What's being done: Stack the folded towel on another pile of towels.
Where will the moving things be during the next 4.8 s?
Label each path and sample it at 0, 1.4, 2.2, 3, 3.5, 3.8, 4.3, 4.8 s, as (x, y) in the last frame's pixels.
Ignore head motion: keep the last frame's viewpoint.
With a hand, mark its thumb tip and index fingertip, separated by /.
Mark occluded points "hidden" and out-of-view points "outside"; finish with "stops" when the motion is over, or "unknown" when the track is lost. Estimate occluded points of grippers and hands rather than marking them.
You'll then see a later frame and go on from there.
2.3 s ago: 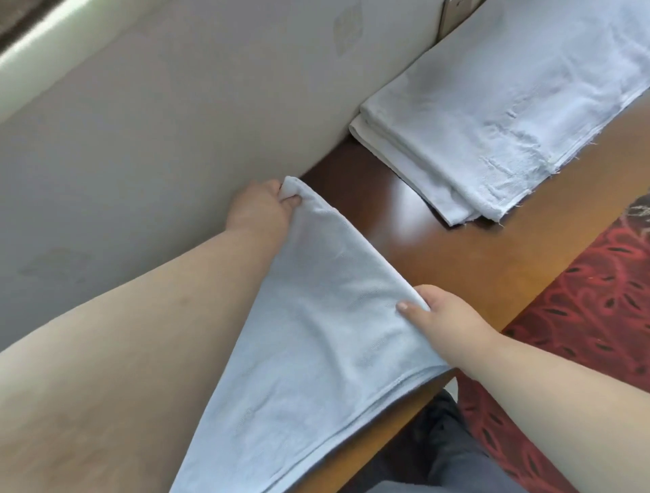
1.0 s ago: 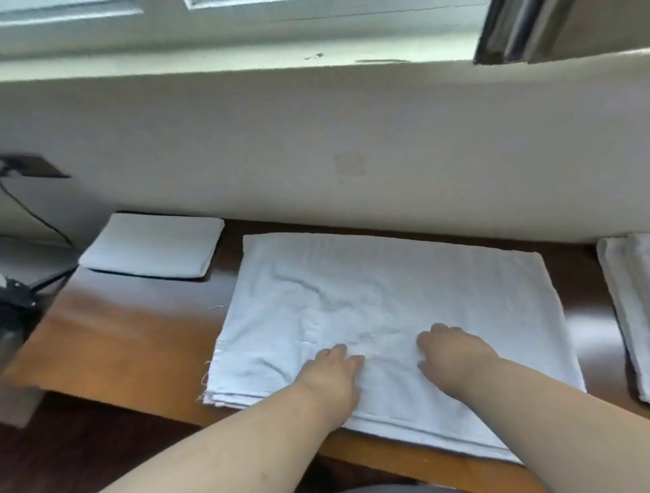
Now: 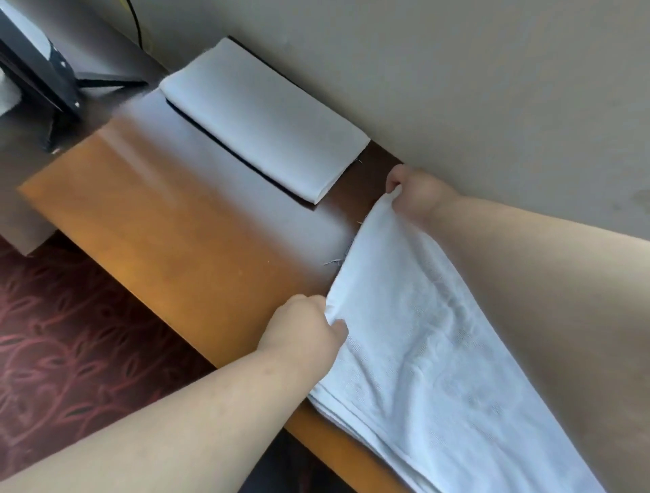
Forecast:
white towel with embossed lettering: (477, 391) (507, 384) (573, 488) outside outside (607, 431) (463, 339) (446, 348)
left hand: (339, 315)/(322, 320) (414, 405)/(428, 380) outside outside outside (627, 206)/outside (432, 194)/(428, 176) (454, 340)/(474, 299)
right hand: (405, 199)/(389, 191) outside outside outside outside outside (335, 378)/(342, 373) (501, 306)/(504, 277)

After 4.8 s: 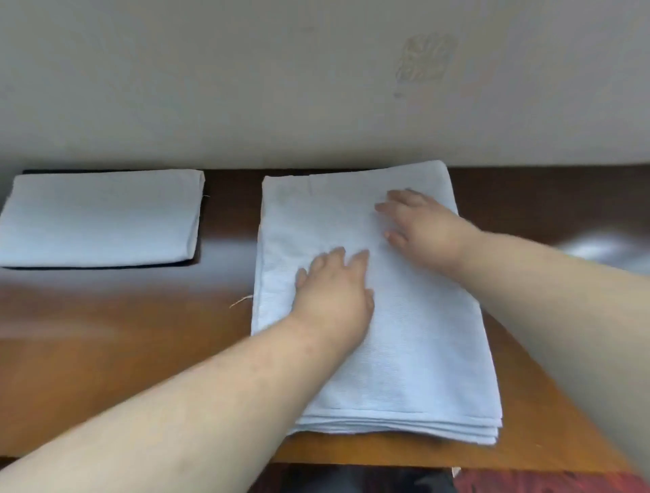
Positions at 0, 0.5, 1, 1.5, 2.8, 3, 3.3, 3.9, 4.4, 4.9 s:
white towel with embossed lettering: (371, 295) (374, 288) (384, 297) (375, 304) (377, 349) (382, 312) (381, 261) (378, 258) (373, 266) (396, 301)
left hand: (368, 286)/(362, 241) (335, 302)/(376, 270) (394, 374)/(381, 327) (325, 394)/(317, 324) (226, 356)/(227, 344) (232, 260)/(233, 252) (255, 200)/(239, 210) (394, 275)/(396, 237) (280, 237)/(260, 205) (282, 274)/(282, 298)
right hand: (388, 230)/(379, 203) (434, 294)/(449, 284) (421, 376)/(418, 321) (434, 370)/(446, 311) (559, 402)/(563, 375) (549, 280)/(543, 264) (507, 215)/(502, 215) (397, 257)/(396, 223) (451, 260)/(477, 229) (499, 274)/(486, 285)

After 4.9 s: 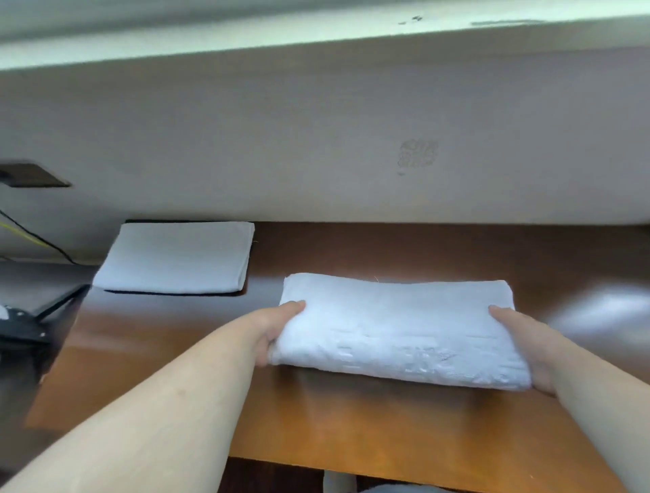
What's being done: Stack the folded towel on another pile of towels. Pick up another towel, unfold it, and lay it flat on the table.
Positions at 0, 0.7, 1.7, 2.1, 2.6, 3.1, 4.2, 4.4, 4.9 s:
white towel with embossed lettering: (398, 330) (174, 270) (154, 242) (156, 251) (132, 240) (162, 271) stops
left hand: (309, 304)/(308, 324) (81, 248)/(97, 261) (95, 230)/(108, 238) (96, 239)/(87, 240) (128, 241)/(145, 231) (241, 184)/(273, 151) unknown
right hand: (487, 313)/(479, 324) (271, 229)/(261, 244) (226, 228)/(237, 239) (226, 243)/(255, 245) (200, 243)/(213, 221) (358, 184)/(437, 143) unknown

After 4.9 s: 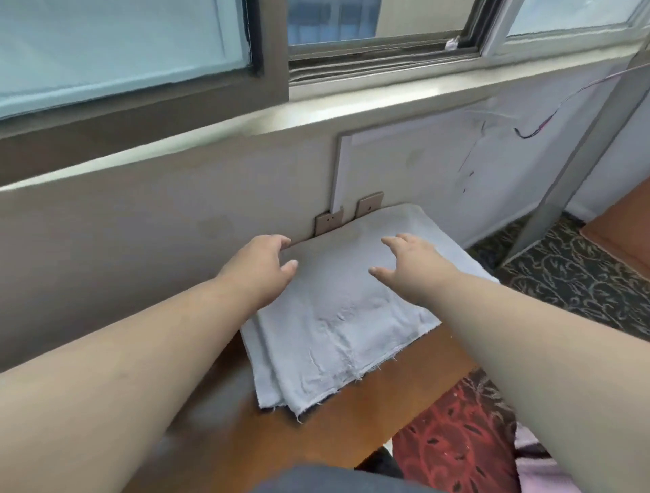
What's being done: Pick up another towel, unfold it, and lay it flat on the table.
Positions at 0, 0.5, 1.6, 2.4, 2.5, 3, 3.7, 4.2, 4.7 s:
white towel with frayed edges: (355, 300) (355, 300) (367, 292) (390, 259) (391, 260) outside outside outside outside
left hand: (296, 259)/(287, 238) (324, 248)/(314, 238) (323, 243)/(308, 246) (355, 234)/(353, 226) (345, 240)/(341, 231) outside unknown
right hand: (371, 265)/(387, 234) (368, 228)/(366, 213) (365, 234)/(365, 224) (405, 189)/(392, 190) (406, 190)/(390, 190) (161, 384)/(161, 381) outside outside outside/(48, 468)

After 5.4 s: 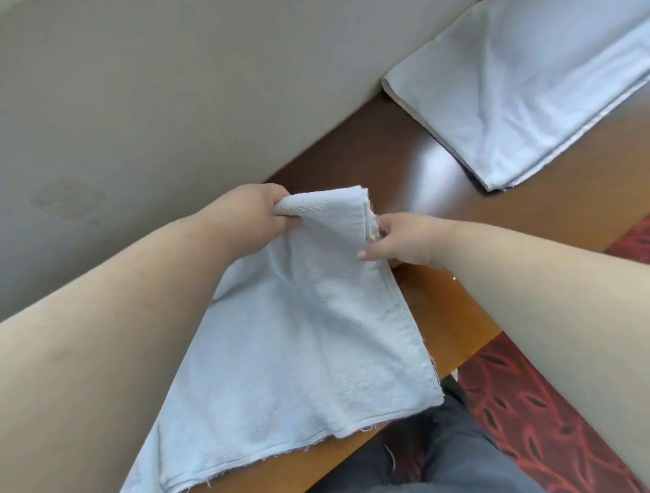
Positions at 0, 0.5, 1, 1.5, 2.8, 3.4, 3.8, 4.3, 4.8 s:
white towel with frayed edges: (279, 351) (292, 323) (270, 265) (250, 302) (187, 390) (189, 391) (205, 360) (237, 334) (240, 313)
left hand: (298, 218)/(291, 220) (320, 152)/(311, 161) (373, 216)/(362, 196) (349, 289)/(341, 253) outside (100, 484)/outside (120, 477)/(81, 451) (160, 408)/(116, 375) (271, 315)/(270, 303)
right hand: (354, 258)/(357, 245) (370, 298)/(373, 283) (421, 262)/(430, 270) (410, 256)/(410, 210) (65, 360)/(66, 358) (89, 361)/(78, 343) (104, 361)/(93, 336) (277, 352)/(278, 296) (414, 258)/(438, 239)

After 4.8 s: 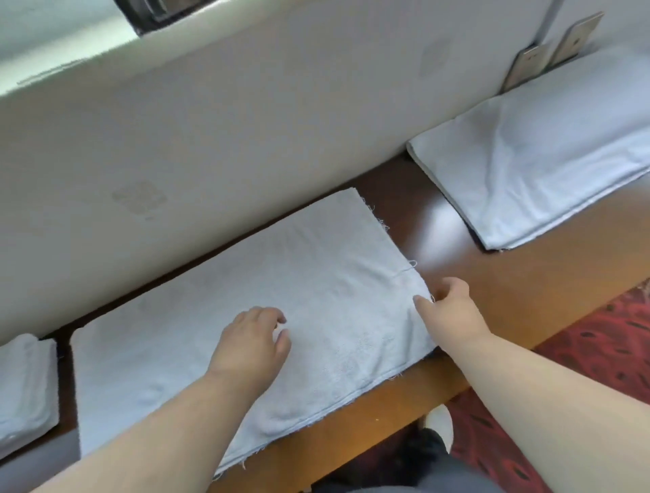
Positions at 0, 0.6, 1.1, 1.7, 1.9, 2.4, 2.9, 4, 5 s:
white towel with frayed edges: (254, 320) (368, 321) (304, 324) (103, 397) (104, 397) (168, 397) (171, 386) (236, 363) (218, 377)
left hand: (283, 325)/(283, 315) (385, 211)/(342, 210) (297, 202)/(300, 204) (42, 316)/(66, 309) (27, 346)/(44, 344) (92, 357)/(46, 345) (202, 396)/(190, 361) (211, 464)/(180, 418) (119, 426)/(108, 423)
right hand: (416, 297)/(439, 284) (416, 314)/(415, 315) (347, 337)/(359, 327) outside outside (135, 373)/(135, 359) (221, 318)/(218, 292) (316, 431)/(302, 357) (327, 314)/(318, 297)

